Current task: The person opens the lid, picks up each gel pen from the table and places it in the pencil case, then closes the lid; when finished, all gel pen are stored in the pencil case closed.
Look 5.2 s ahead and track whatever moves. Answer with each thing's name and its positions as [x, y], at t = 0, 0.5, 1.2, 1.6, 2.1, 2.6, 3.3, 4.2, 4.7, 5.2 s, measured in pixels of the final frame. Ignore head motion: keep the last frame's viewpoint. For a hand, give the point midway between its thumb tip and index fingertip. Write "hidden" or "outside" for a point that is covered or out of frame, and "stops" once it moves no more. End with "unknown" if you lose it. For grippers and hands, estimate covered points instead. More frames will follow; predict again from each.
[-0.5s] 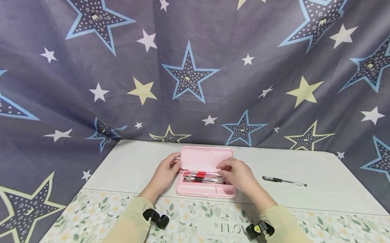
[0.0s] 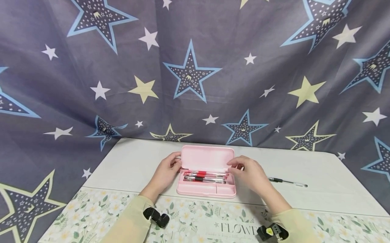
black gel pen with clear barrel: [285, 182] [285, 182] [285, 182] [285, 182] [285, 182] [285, 182] [285, 182] [286, 179] [278, 173] [258, 169]
right hand: [225, 167] [240, 166] [257, 166] [264, 165] [270, 167] [275, 170] [280, 178] [281, 178] [271, 172] [250, 169]

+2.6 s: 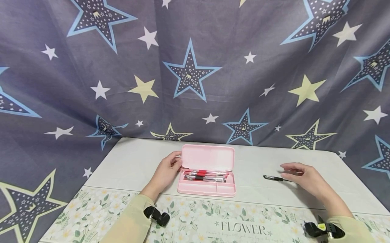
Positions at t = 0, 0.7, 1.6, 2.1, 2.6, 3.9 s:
black gel pen with clear barrel: [282, 180] [284, 180] [285, 178] [277, 171] [257, 168] [213, 177]
right hand: [276, 169] [280, 177] [281, 177] [271, 171] [251, 168] [209, 177]

